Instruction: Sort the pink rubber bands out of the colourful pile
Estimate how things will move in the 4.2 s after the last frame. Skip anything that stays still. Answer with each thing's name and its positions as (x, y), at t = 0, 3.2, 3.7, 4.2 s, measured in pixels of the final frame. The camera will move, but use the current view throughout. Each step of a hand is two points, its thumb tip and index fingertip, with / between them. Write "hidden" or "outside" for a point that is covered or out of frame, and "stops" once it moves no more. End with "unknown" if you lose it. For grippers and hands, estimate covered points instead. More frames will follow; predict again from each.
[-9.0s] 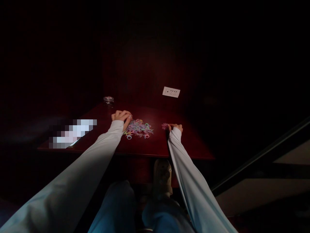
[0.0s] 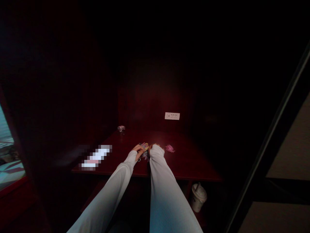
right hand: (150, 146)/(151, 148) (148, 150)/(147, 146) (149, 153)/(147, 148) (149, 149)/(146, 147)

